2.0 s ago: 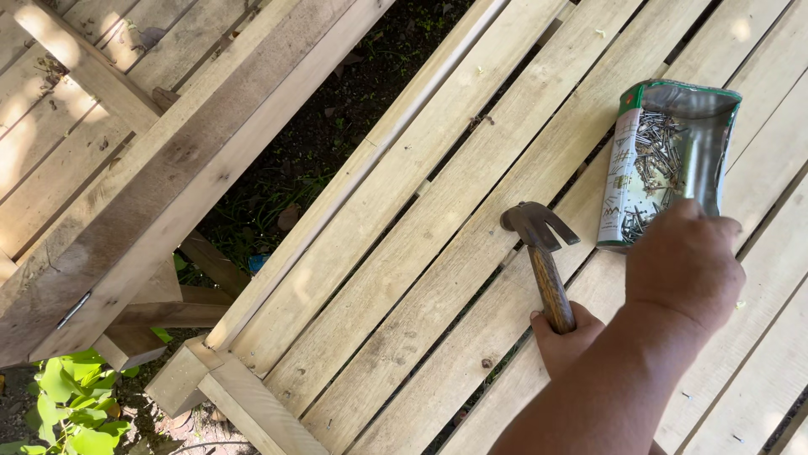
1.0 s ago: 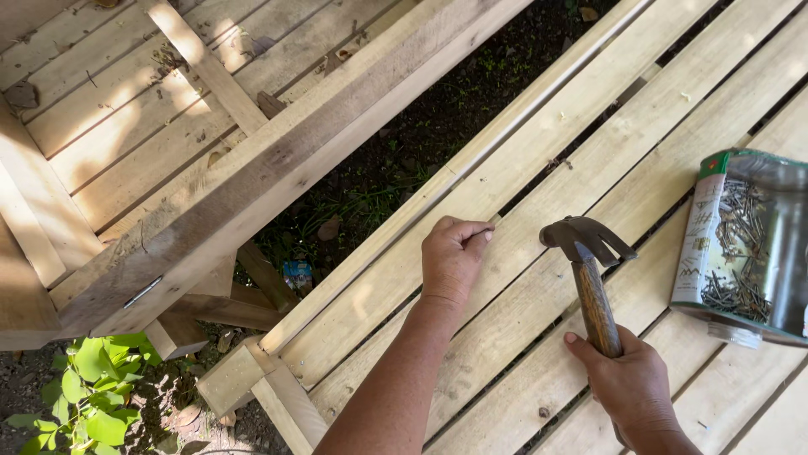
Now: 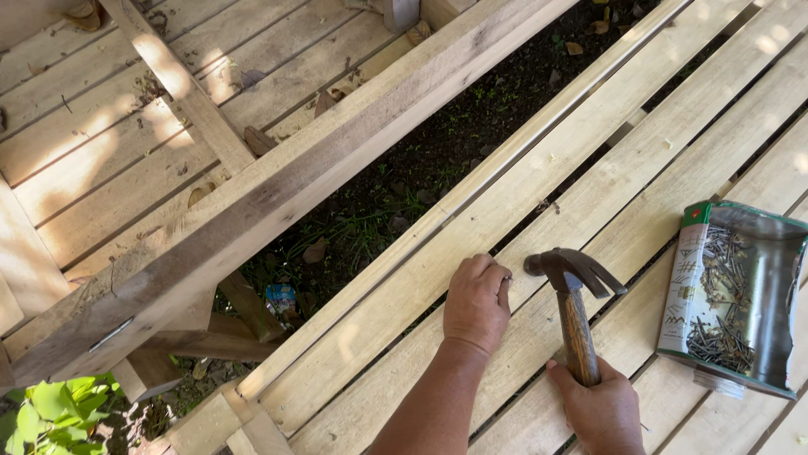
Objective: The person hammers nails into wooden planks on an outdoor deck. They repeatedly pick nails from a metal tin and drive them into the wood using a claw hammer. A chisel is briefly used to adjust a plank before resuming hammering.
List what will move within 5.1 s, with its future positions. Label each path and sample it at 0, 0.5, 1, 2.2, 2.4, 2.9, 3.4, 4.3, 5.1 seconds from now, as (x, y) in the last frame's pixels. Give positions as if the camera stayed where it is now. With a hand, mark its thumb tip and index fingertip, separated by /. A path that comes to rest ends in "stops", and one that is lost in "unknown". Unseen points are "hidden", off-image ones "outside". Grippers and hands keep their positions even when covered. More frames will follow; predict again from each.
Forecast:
claw hammer with wooden handle: (573, 318) (570, 325) (581, 332) (572, 331) (574, 331) (569, 335) (557, 338) (550, 327) (563, 325)
left hand: (513, 280)/(508, 280) (510, 277)/(502, 280) (513, 279)/(507, 283) (509, 278)/(499, 266) (490, 285)/(487, 265) (464, 298)/(453, 239) (462, 298)/(454, 238) (463, 294)/(454, 237) (525, 239)/(513, 203)
right hand: (548, 365)/(562, 373) (550, 371)/(572, 375) (556, 376)/(574, 382) (544, 374)/(562, 387) (545, 375)/(564, 388) (543, 376)/(563, 382) (546, 380)/(566, 371) (532, 382)/(546, 387) (534, 364)/(541, 381)

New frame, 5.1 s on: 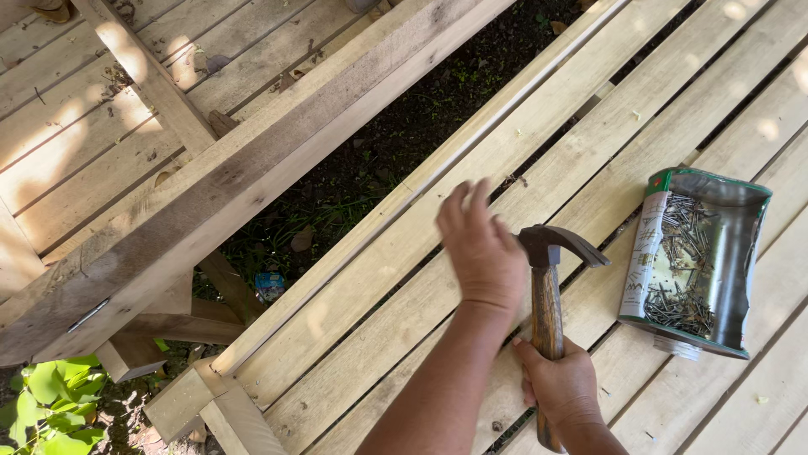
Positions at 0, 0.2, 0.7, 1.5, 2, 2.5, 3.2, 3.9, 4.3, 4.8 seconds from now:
claw hammer with wooden handle: (545, 303) (544, 294) (526, 296) (530, 298) (531, 296) (535, 298) (542, 297) (543, 297) (531, 286) (517, 277)
small metal nail: hidden hidden hidden hidden (686, 293) (680, 279) (705, 278) (425, 221) (433, 217) (444, 216)
left hand: (501, 219)/(488, 183) (696, 267)/(701, 266) (687, 312)/(677, 296) (695, 302)/(707, 295) (707, 300)/(711, 305) (695, 283)/(701, 285) (735, 292)/(739, 290) (428, 216)/(432, 207) (436, 218)/(436, 219) (448, 220)/(443, 221)
right hand: (517, 343)/(525, 359) (524, 335)/(523, 349) (497, 336)/(503, 347) (500, 344)/(506, 356) (511, 340)/(517, 352) (509, 338)/(516, 352) (509, 333)/(518, 348) (514, 341)/(527, 351) (506, 334)/(522, 345) (496, 326)/(514, 338)

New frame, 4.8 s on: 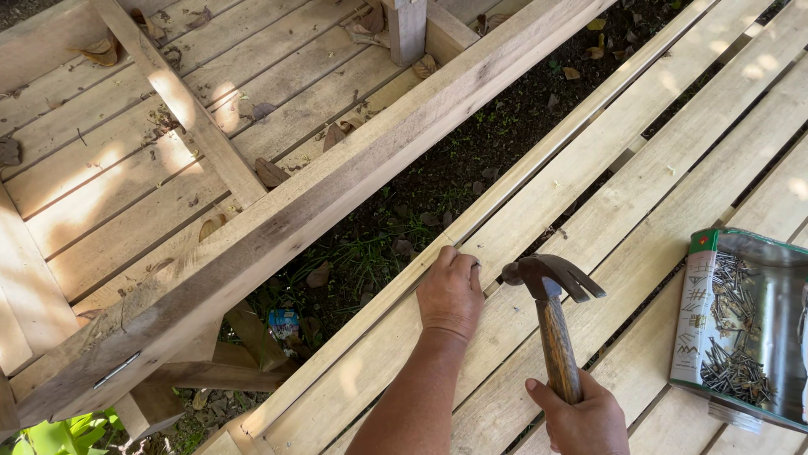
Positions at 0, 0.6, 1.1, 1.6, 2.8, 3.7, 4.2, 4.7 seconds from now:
claw hammer with wooden handle: (554, 331) (533, 320) (544, 331) (524, 312) (528, 311) (581, 333) stops
left hand: (479, 268)/(475, 269) (477, 269)/(473, 272) (459, 290)/(461, 290) (453, 314)/(458, 305) (456, 314)/(459, 302) (512, 302)/(503, 285) outside/(775, 434) outside
right hand: (530, 380)/(548, 394) (521, 371)/(540, 379) (523, 370)/(542, 375) (516, 369)/(533, 370) (517, 367)/(535, 371) (617, 391)/(632, 375) outside outside

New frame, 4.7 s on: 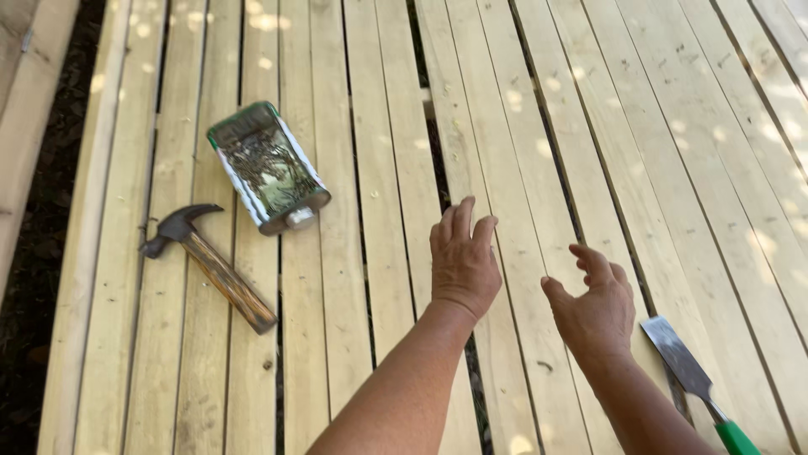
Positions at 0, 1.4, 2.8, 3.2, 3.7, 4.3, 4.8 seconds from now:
chisel with green handle: (710, 402) (633, 353) (199, 341) (195, 327) (177, 327) (175, 334) (105, 327)
left hand: (481, 249)/(487, 221) (566, 298)/(578, 269) (187, 300)/(181, 279) (184, 318)/(184, 297) (181, 320)/(184, 302) (181, 315)/(187, 305) (94, 328)/(132, 314)
right hand: (540, 285)/(568, 253) (608, 342)/(630, 319) (214, 311)/(213, 326) (208, 301)/(216, 315) (202, 303)/(208, 317) (199, 315)/(207, 326) (220, 276)/(216, 305)

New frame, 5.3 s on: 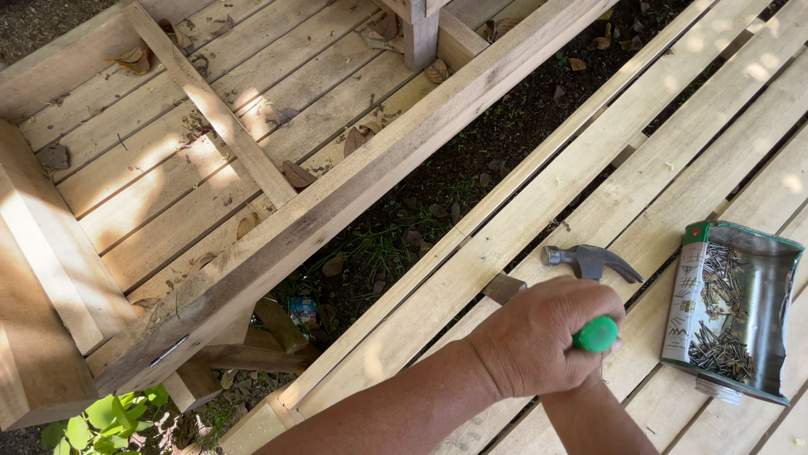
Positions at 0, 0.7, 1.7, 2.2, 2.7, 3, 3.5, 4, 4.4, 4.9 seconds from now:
chisel with green handle: (549, 311) (548, 321) (551, 313) (558, 309) (557, 319) (554, 331) (535, 349) (538, 370) (548, 347) (554, 349)
left hand: (614, 350)/(608, 326) (616, 379)/(607, 363) (648, 358)/(610, 346) (656, 355)/(629, 339) (651, 350)/(617, 356) (648, 385)/(619, 380) (613, 443)/(587, 429) (598, 444)/(585, 442) (545, 390)/(553, 328) (540, 366)/(547, 325)
right hand: (542, 283)/(513, 294) (535, 298)/(518, 294) (492, 303)/(529, 275) (540, 271)/(530, 273) (552, 275)/(522, 281) (571, 302)/(525, 299) (529, 317)/(526, 328) (537, 347)/(526, 370) (541, 305)/(518, 339) (543, 323)/(534, 341)

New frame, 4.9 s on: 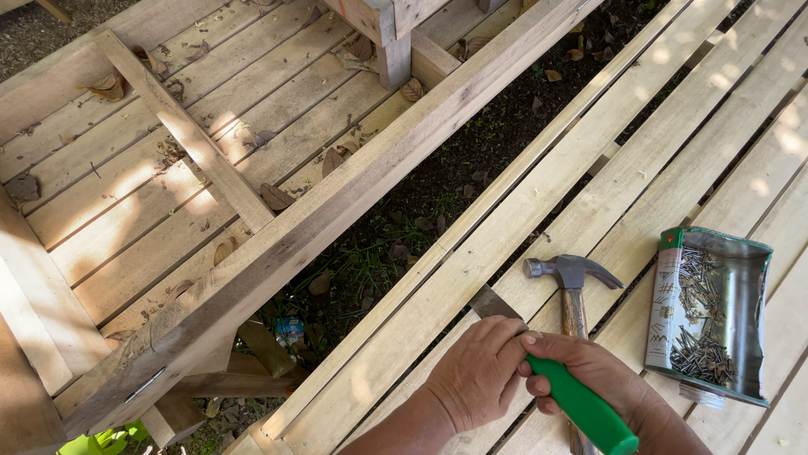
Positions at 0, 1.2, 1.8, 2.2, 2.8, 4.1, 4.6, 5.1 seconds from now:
chisel with green handle: (540, 360) (533, 356) (533, 354) (533, 355) (524, 348) (504, 339) (500, 332) (509, 333)
left hand: (527, 378)/(531, 336) (457, 324)/(418, 255) (465, 310)/(419, 250) (463, 315)/(423, 250) (463, 315)/(423, 249) (461, 313)/(425, 257) (463, 310)/(428, 252) (503, 289)/(519, 314)
right hand: (528, 334)/(521, 352) (523, 361)/(543, 379) (519, 373)/(546, 374) (522, 408)/(546, 380) (505, 401)/(531, 397) (474, 367)/(490, 364) (479, 343)/(484, 356) (493, 353)/(493, 361)

